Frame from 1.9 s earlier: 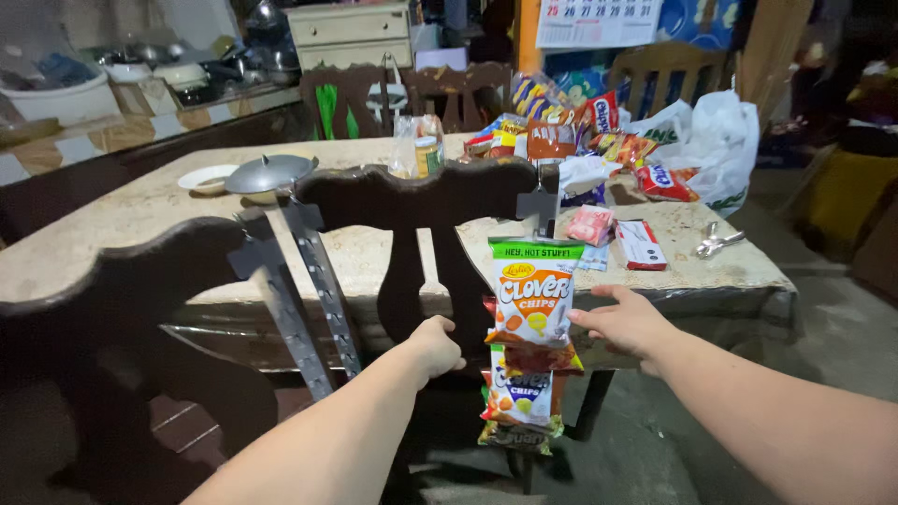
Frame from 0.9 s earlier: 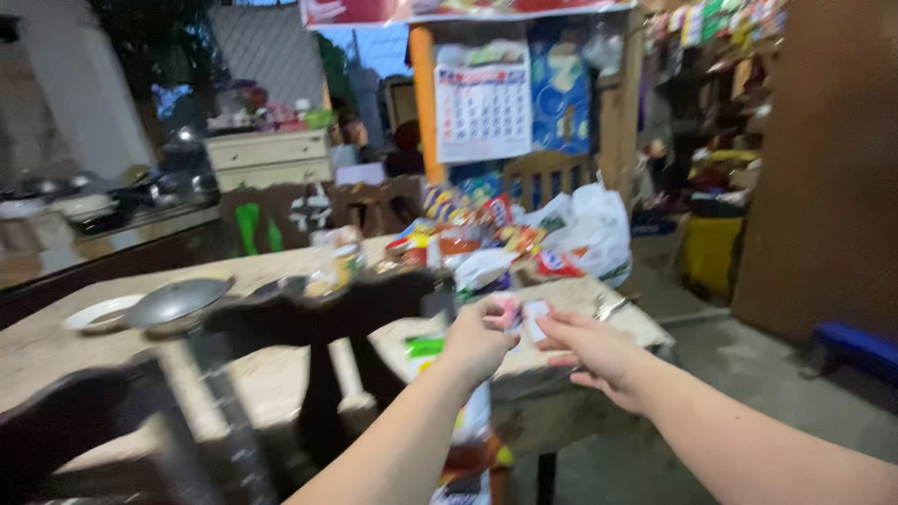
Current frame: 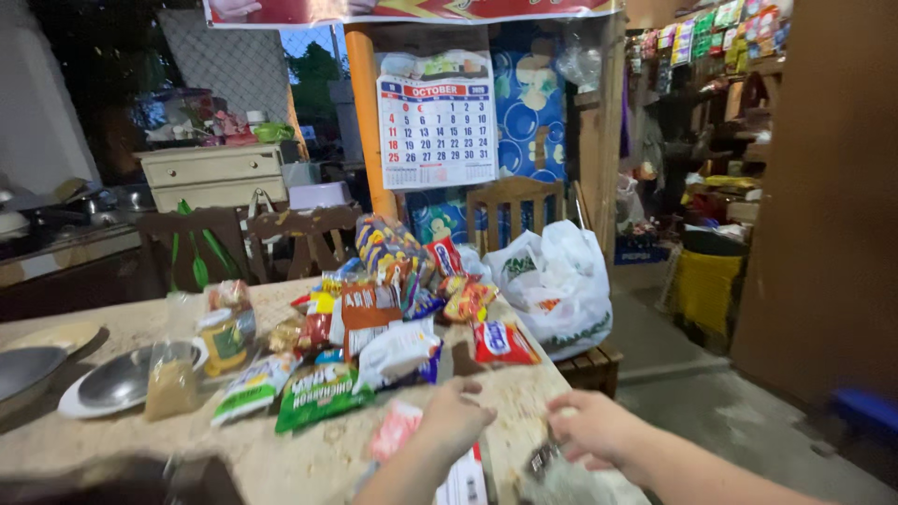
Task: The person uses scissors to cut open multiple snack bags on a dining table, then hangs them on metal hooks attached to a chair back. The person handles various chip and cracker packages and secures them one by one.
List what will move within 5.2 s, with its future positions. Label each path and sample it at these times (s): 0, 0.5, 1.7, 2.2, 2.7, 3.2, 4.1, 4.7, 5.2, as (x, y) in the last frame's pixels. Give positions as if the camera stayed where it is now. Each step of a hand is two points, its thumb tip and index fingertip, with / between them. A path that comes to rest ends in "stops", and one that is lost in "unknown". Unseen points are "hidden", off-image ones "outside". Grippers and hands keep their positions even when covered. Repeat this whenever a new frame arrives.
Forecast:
metal hole punch: (540, 460) (555, 412) (515, 303) (515, 235) (514, 270) (513, 272) (513, 306) (540, 293) (548, 269)
white and green Clover Chips bag: (397, 351) (397, 351) (442, 276) (467, 270) (494, 334) (459, 331) (458, 338) stops
brown Mang Juan chicharron bag: (370, 311) (370, 311) (370, 311) (370, 311) (370, 311) (370, 311) (385, 319) (485, 281) (515, 319)
left hand: (493, 414)/(478, 391) (461, 395)/(450, 380) (405, 266)/(409, 267) (409, 278)/(403, 281) (497, 304)/(487, 301) (443, 294)/(427, 298) (360, 302)/(352, 295) (448, 252)/(453, 255) (493, 279)/(493, 266)
right hand: (553, 426)/(548, 413) (541, 436)/(570, 423) (489, 279)/(491, 297) (501, 250)/(514, 260) (506, 287)/(512, 285) (503, 288)/(514, 288) (491, 301)/(499, 309) (522, 266)/(523, 283) (526, 279)/(526, 281)

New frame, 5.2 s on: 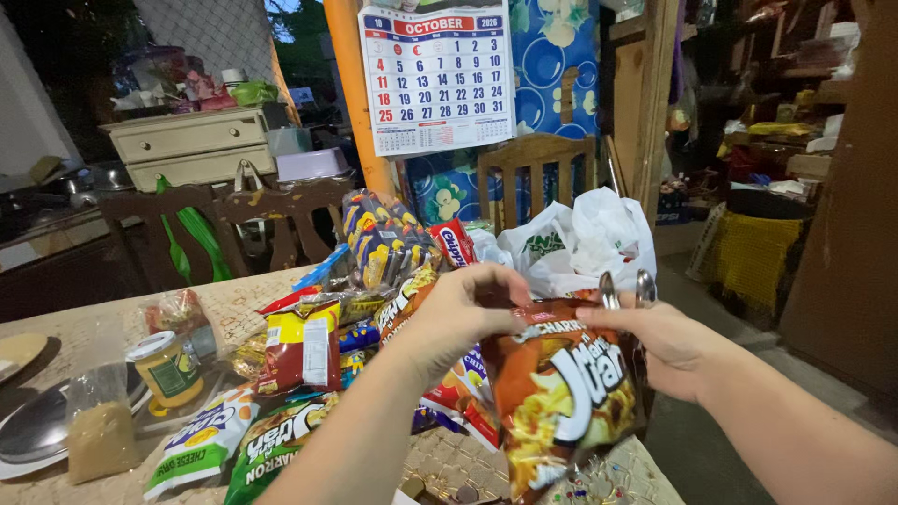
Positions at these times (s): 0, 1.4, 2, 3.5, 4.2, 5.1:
metal hole punch: (624, 302) (583, 271) (616, 286) (588, 299) (587, 299) (584, 378)
brown Mang Juan chicharron bag: (564, 393) (516, 410) (543, 426) (557, 426) (561, 424) (599, 435)
left hand: (524, 326)/(525, 302) (520, 339)/(511, 325) (548, 349)/(542, 332) (554, 353)/(545, 338) (553, 355)/(540, 343) (589, 272)/(562, 280)
right hand: (581, 314)/(576, 310) (539, 294)/(552, 293) (665, 213)/(602, 233) (610, 212)/(572, 245) (611, 218)/(575, 246) (561, 276)/(558, 283)

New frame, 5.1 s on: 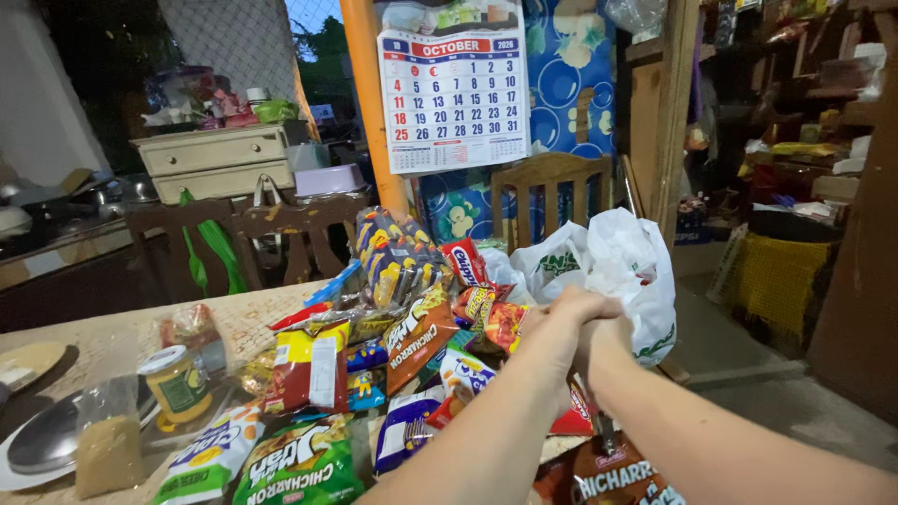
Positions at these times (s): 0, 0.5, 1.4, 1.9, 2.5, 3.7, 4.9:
metal hole punch: (600, 414) (565, 433) (625, 389) (608, 437) (560, 453) (577, 293) (669, 260)
brown Mang Juan chicharron bag: (617, 480) (570, 426) (589, 499) outside outside stops
green Mang Juan chicharron bag: (296, 464) (296, 464) (296, 464) (296, 464) (290, 481) (546, 400) (549, 391)
left hand: (607, 305)/(577, 309) (570, 318)/(565, 319) (531, 438)/(527, 429) (466, 387)/(452, 370) (340, 460)/(335, 462) (531, 336)/(525, 321) (542, 322)/(541, 318)
right hand: (575, 302)/(572, 309) (542, 318)/(549, 314) (637, 302)/(608, 329) (592, 338)/(576, 371) (533, 354)/(519, 391) (553, 318)/(534, 297) (698, 126)/(651, 186)

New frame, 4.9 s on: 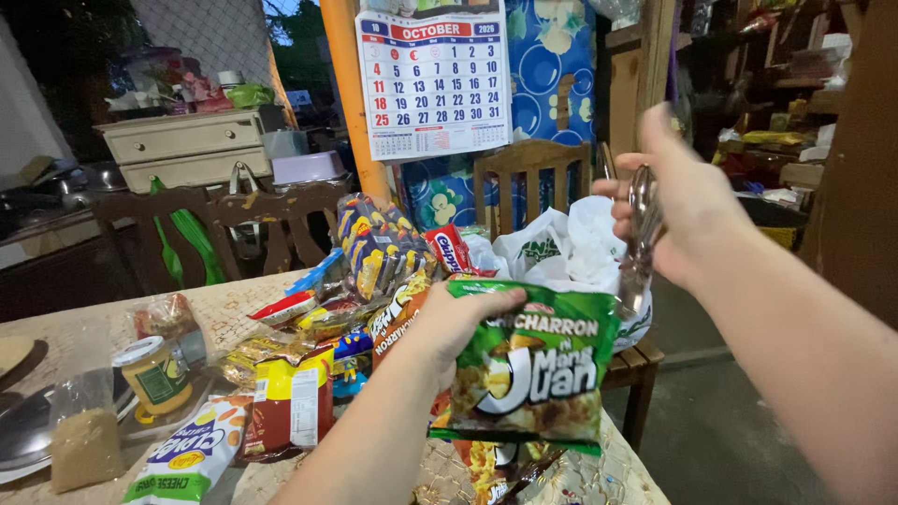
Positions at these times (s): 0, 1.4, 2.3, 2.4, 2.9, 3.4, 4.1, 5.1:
metal hole punch: (638, 238) (601, 274) (614, 282) (613, 284) (595, 352) (548, 403) (550, 327) outside
green Mang Juan chicharron bag: (528, 365) (564, 390) (579, 398) (579, 401) (589, 439) (557, 419) (571, 404) (261, 479)
left hand: (521, 297)/(520, 295) (565, 331)/(555, 317) (580, 333)/(555, 316) (581, 336)/(554, 323) (542, 273)/(562, 292) (545, 278)/(535, 290) (554, 421)/(541, 397) (226, 388)/(227, 388)
right hand: (665, 111)/(623, 169) (651, 169)/(586, 224) (662, 190)/(605, 229) (662, 193)/(608, 230) (602, 228)/(574, 257) (509, 299)/(518, 309) (555, 247)/(530, 273) (546, 456)/(593, 444)

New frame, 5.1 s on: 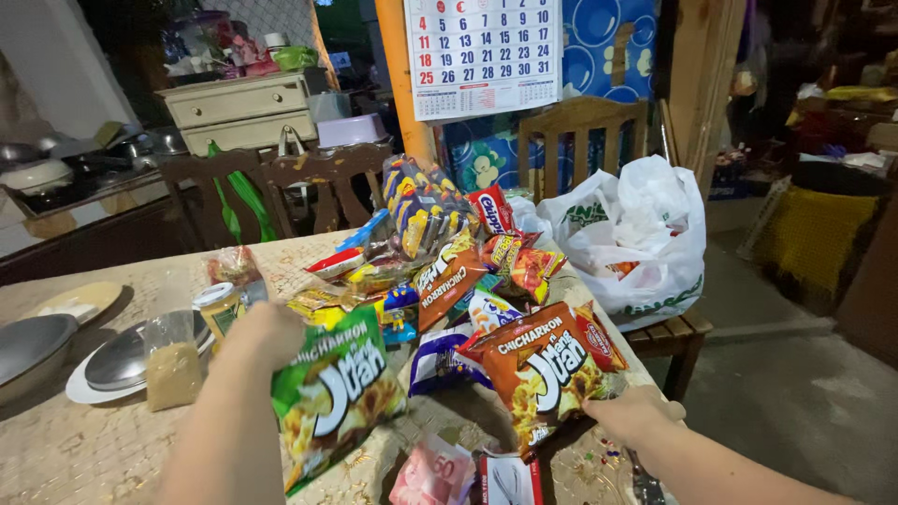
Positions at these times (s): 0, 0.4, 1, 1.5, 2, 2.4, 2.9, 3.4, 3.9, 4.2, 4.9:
metal hole punch: (643, 480) (637, 432) (496, 324) (477, 307) (596, 283) (645, 287) (627, 257) (666, 175) (649, 186) (641, 198) (640, 201)
green Mang Juan chicharron bag: (334, 394) (375, 378) (339, 362) stops
red and yellow Cheezy bag: (320, 311) (320, 311) (362, 285) (366, 202) (539, 228) (574, 241) (557, 270) (550, 288) (580, 308) (586, 312) (589, 315)
left hand: (296, 324)/(296, 325) (344, 352)/(336, 342) (358, 327)/(359, 292) (383, 238)/(369, 209) (558, 296)/(538, 243) (540, 197)/(516, 195) (532, 232)/(528, 223) (542, 235)/(538, 236) (588, 258)/(577, 250) (598, 258)/(586, 254) (602, 266)/(596, 261)
right hand: (587, 405)/(634, 398) (590, 331)/(612, 320) (445, 275)/(438, 278) (444, 228)/(448, 253) (558, 208)/(542, 220) (596, 219)/(575, 220) (573, 213)/(571, 210) (774, 33)/(676, 103) (746, 66)/(651, 118) (714, 77)/(634, 132) (710, 94)/(639, 136)

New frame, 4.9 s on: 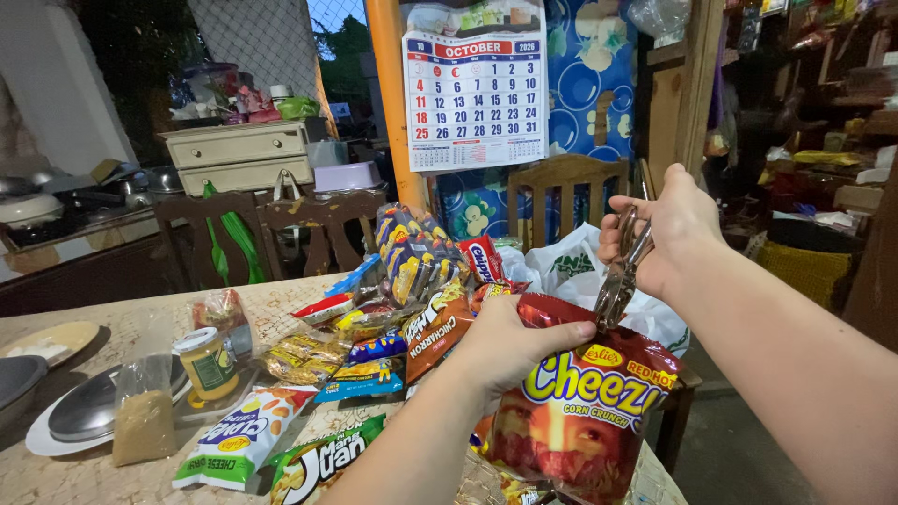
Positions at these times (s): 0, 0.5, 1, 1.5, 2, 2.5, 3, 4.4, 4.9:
metal hole punch: (623, 267) (620, 268) (619, 275) (547, 344) (529, 311) (535, 298) (518, 345) (455, 370) (456, 374)
red and yellow Cheezy bag: (578, 401) (578, 402) (576, 407) (541, 421) (533, 401) (444, 434) (337, 481) (363, 452) (363, 452)
small light blue snack packet: (359, 380) (359, 380) (359, 380) (359, 380) (359, 380) (359, 380) (359, 380) (386, 378) (341, 311)
left hand: (589, 335)/(583, 328) (589, 334)/(580, 329) (588, 344)/(579, 338) (568, 212)/(555, 234) (528, 329)/(495, 287) (434, 407)/(426, 393) (327, 435)/(297, 416) (371, 373)/(369, 381) (322, 309)/(301, 315)
right hand: (684, 171)/(620, 205) (674, 176)/(619, 205) (659, 197)/(619, 211) (533, 215)/(513, 233) (536, 208)/(517, 235) (571, 223)/(538, 240) (540, 265)/(511, 287) (459, 295)/(438, 318) (430, 283)/(433, 326)

